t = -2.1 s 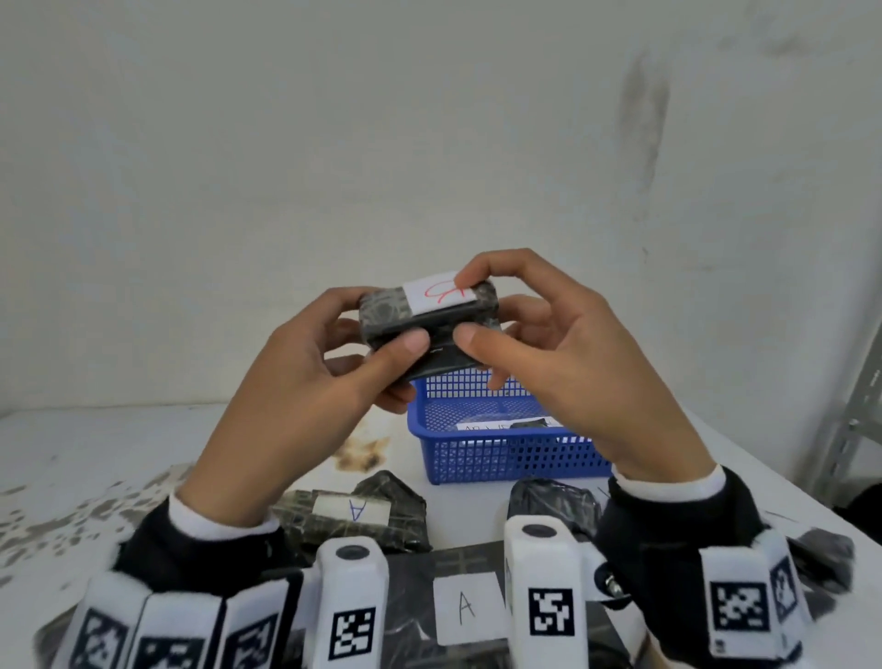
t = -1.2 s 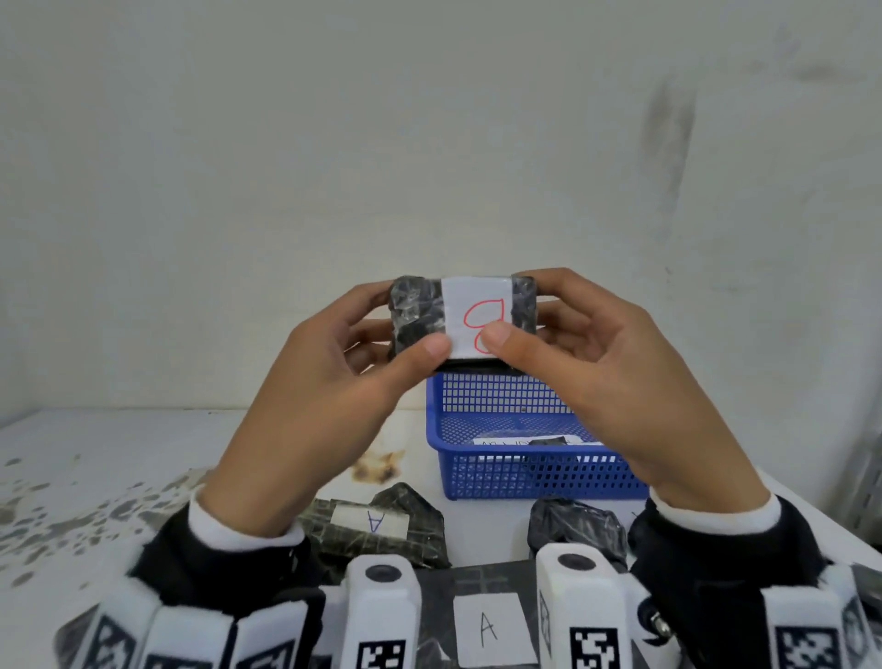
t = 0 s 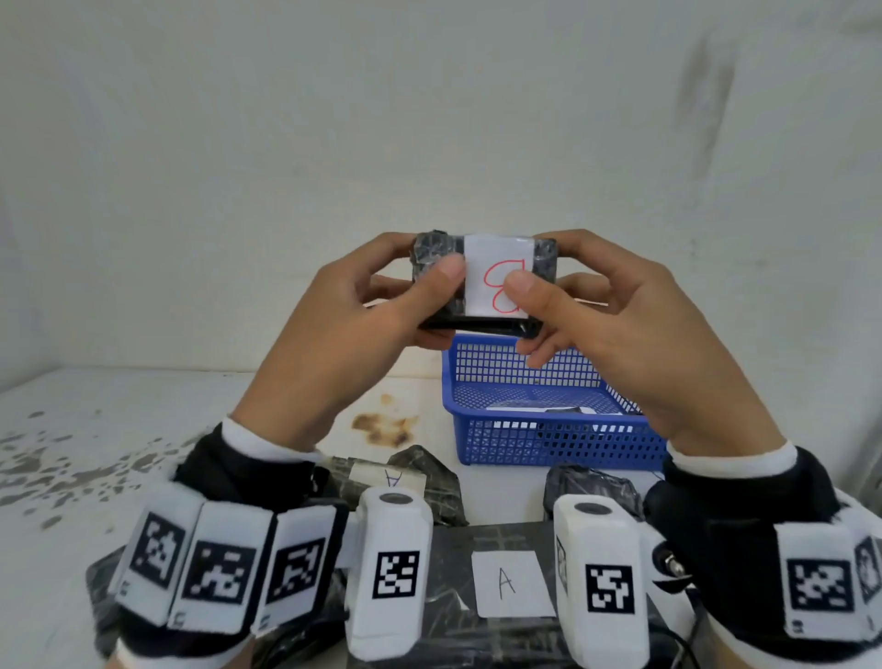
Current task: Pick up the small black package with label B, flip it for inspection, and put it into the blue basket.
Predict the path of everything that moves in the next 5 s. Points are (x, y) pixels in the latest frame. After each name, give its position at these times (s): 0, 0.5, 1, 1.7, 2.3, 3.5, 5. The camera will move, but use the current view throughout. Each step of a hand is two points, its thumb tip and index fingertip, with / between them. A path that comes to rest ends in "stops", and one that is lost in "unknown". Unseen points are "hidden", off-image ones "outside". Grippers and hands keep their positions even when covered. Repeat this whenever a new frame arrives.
small black package with red B label: (484, 283) (490, 283) (492, 283) (497, 279) (491, 261) (497, 287) (488, 270)
left hand: (460, 261)/(460, 249) (471, 250)/(469, 257) (488, 249)/(474, 267) (507, 278)/(478, 259) (462, 270)/(465, 244) (480, 233)/(483, 258) (466, 280)/(460, 228)
right hand: (514, 281)/(501, 264) (537, 239)/(518, 269) (522, 249)/(513, 269) (521, 277)/(512, 263) (510, 276)/(518, 225) (538, 248)/(512, 249) (524, 274)/(532, 205)

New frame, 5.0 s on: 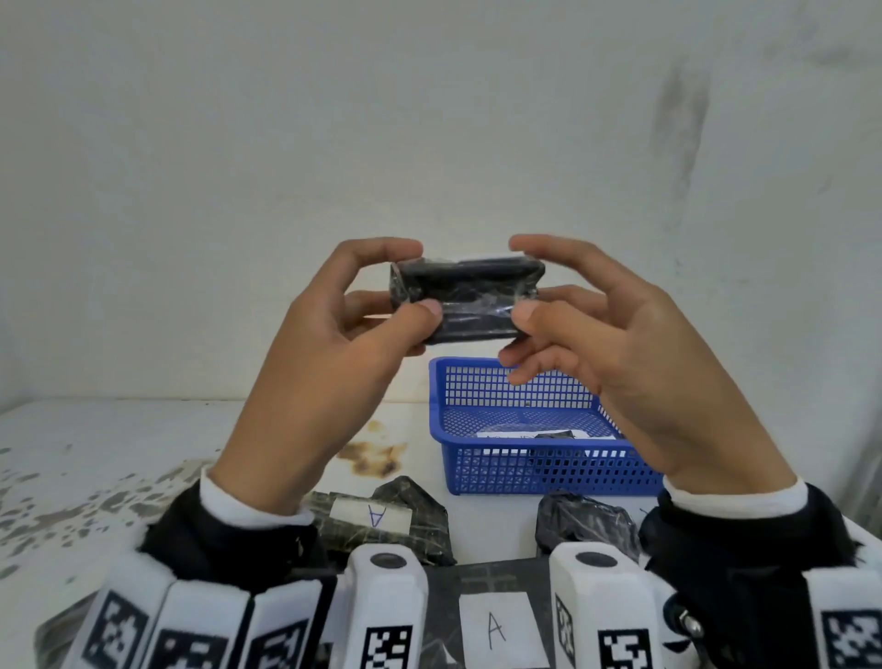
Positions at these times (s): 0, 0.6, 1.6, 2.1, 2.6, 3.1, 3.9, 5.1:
small black package with red B label: (466, 298) (469, 307) (465, 321) (471, 308) (480, 312) (487, 313) (472, 303) (481, 306)
left hand: (442, 309)/(436, 256) (469, 308)/(432, 255) (442, 279)/(437, 303) (480, 295)/(415, 254) (473, 314)/(479, 261) (489, 294)/(487, 274) (455, 308)/(458, 285) (473, 303)/(464, 248)
right hand: (503, 302)/(510, 232) (493, 312)/(496, 262) (510, 310)/(506, 293) (498, 284)/(510, 301) (491, 309)/(482, 258) (499, 305)/(497, 275) (489, 327)/(492, 225) (490, 319)/(488, 253)

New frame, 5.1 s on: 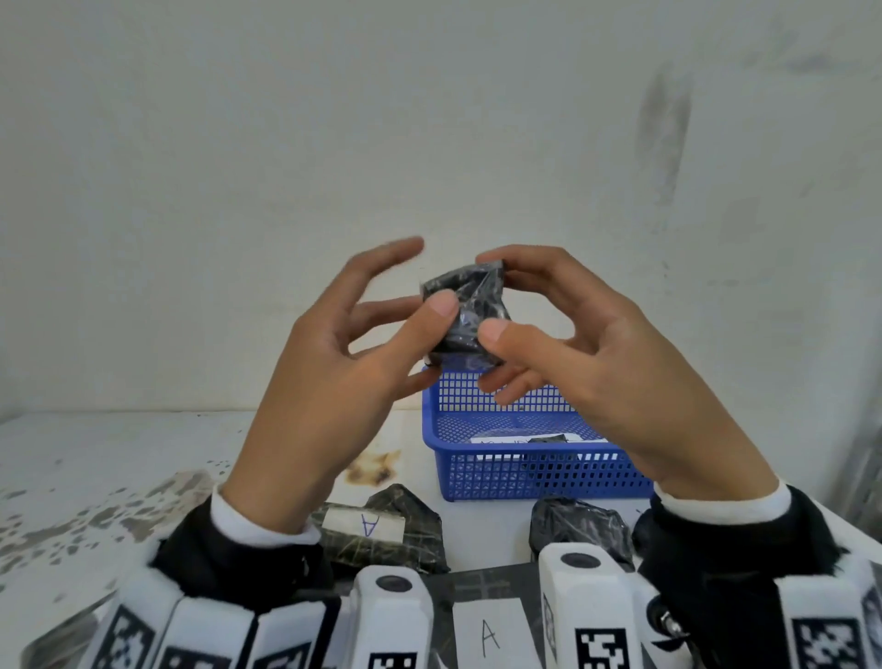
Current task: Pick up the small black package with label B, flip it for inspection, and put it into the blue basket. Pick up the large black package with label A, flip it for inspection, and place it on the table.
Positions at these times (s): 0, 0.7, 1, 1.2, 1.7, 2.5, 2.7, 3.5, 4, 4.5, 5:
small black package with red B label: (466, 314) (467, 336) (468, 336) (487, 327) (538, 359) (600, 410) (601, 418) (600, 429) stops
large flat black package with A label: (471, 635) (471, 635) (471, 635) (471, 635) (471, 635) (471, 635) (471, 635) (471, 635) (471, 635) (543, 645) (519, 573)
left hand: (456, 312)/(448, 258) (449, 324)/(417, 277) (471, 335)/(444, 289) (477, 320)/(454, 255) (502, 335)/(503, 338) (447, 427)/(434, 391) (438, 432)/(421, 385) (439, 434)/(427, 387) (450, 418)/(425, 371) (416, 372)/(421, 384) (432, 434)/(383, 427)
right hand: (474, 328)/(472, 263) (482, 330)/(480, 273) (483, 335)/(482, 243) (496, 326)/(491, 239) (559, 346)/(546, 301) (608, 403)/(585, 392) (599, 411)/(586, 402) (625, 435)/(596, 421) (623, 399)/(603, 379) outside/(528, 545) (583, 606)/(527, 461)

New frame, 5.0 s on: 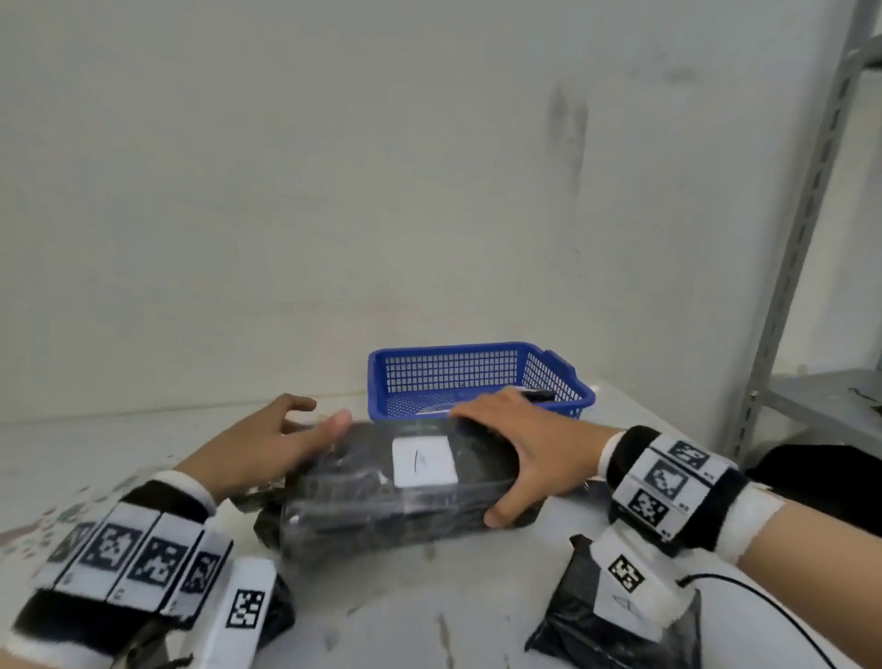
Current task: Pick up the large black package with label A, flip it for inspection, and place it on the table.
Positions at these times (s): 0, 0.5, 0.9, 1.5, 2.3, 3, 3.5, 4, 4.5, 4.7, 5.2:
large flat black package with A label: (411, 483) (392, 314) (378, 288) (363, 257) (377, 239) (381, 257) (385, 252) (382, 257) (381, 263) (378, 270) (365, 277)
left hand: (360, 403)/(327, 405) (323, 324)/(282, 260) (282, 300)/(257, 258) (290, 308)/(253, 239) (342, 300)/(259, 233) (345, 282)/(251, 231) (278, 275)/(254, 227) (231, 251)/(236, 217) (234, 249)/(237, 237) (268, 258)/(247, 248) (322, 278)/(231, 243)
right hand: (484, 520)/(446, 422) (430, 318)/(472, 216) (456, 315)/(479, 230) (441, 283)/(458, 213) (432, 267)/(483, 192) (392, 297)/(474, 210) (434, 266)/(472, 196) (468, 243)/(477, 199) (463, 246)/(477, 208) (451, 252)/(475, 212) (397, 281)/(461, 215)

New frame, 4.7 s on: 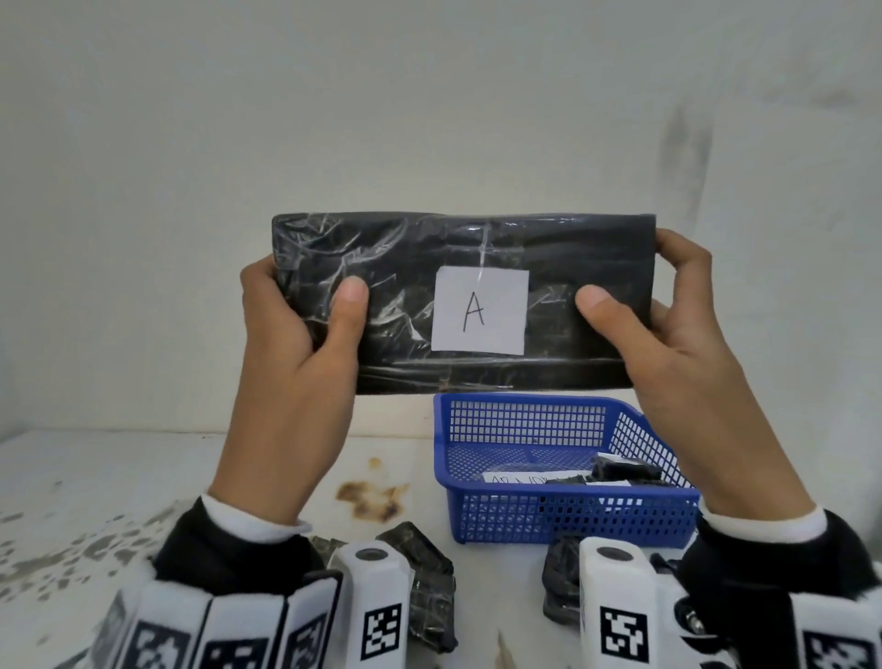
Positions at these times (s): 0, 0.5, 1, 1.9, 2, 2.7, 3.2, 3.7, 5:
large flat black package with A label: (464, 302) (447, 310) (457, 337) (453, 346) (462, 351) (456, 353) (474, 323) (480, 305) (473, 320)
left hand: (352, 274)/(327, 261) (421, 306)/(309, 253) (440, 311)/(308, 284) (316, 267)/(303, 255) (324, 269)/(307, 257) (445, 302)/(285, 243) (355, 304)/(348, 255) (314, 261)/(332, 261) (466, 331)/(331, 245)
right hand: (594, 283)/(630, 230) (528, 317)/(610, 234) (511, 314)/(603, 239) (608, 273)/(595, 263) (607, 271)/(597, 255) (515, 314)/(596, 258) (574, 311)/(591, 270) (630, 283)/(624, 233) (515, 339)/(589, 260)

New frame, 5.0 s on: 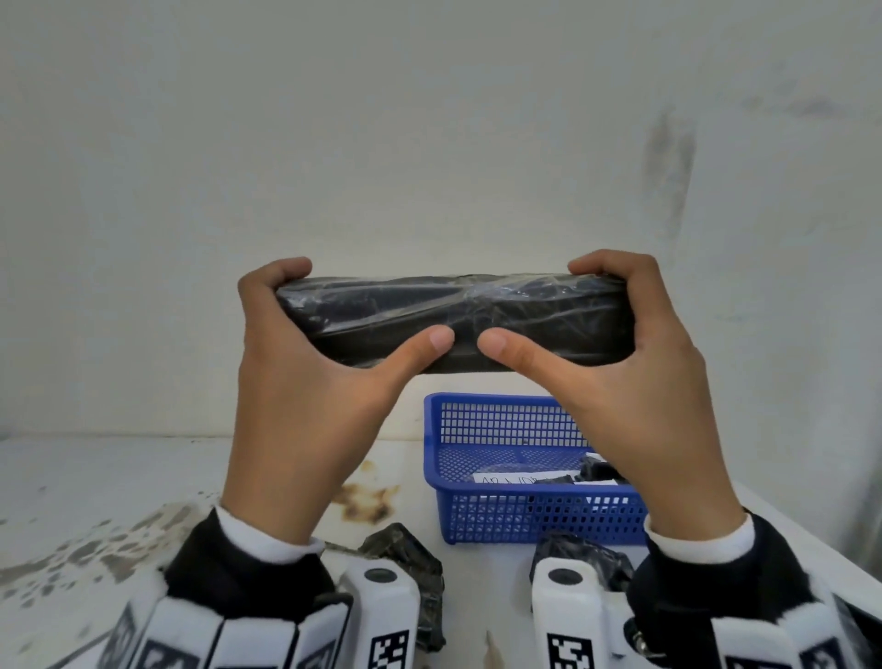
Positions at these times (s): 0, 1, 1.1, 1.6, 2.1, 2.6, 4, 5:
large flat black package with A label: (456, 321) (452, 316) (452, 312) (467, 270) (457, 269) (470, 292) (452, 323) (465, 355)
left hand: (448, 333)/(318, 249) (321, 254)/(295, 235) (325, 253)/(297, 230) (354, 308)/(363, 243) (321, 279)/(307, 230) (447, 341)/(327, 273) (354, 277)/(295, 222) (454, 331)/(324, 249)
right hand: (496, 341)/(569, 263) (596, 278)/(580, 250) (591, 282)/(587, 244) (593, 304)/(595, 236) (562, 318)/(603, 217) (515, 336)/(602, 227) (572, 290)/(604, 253) (516, 309)/(610, 235)

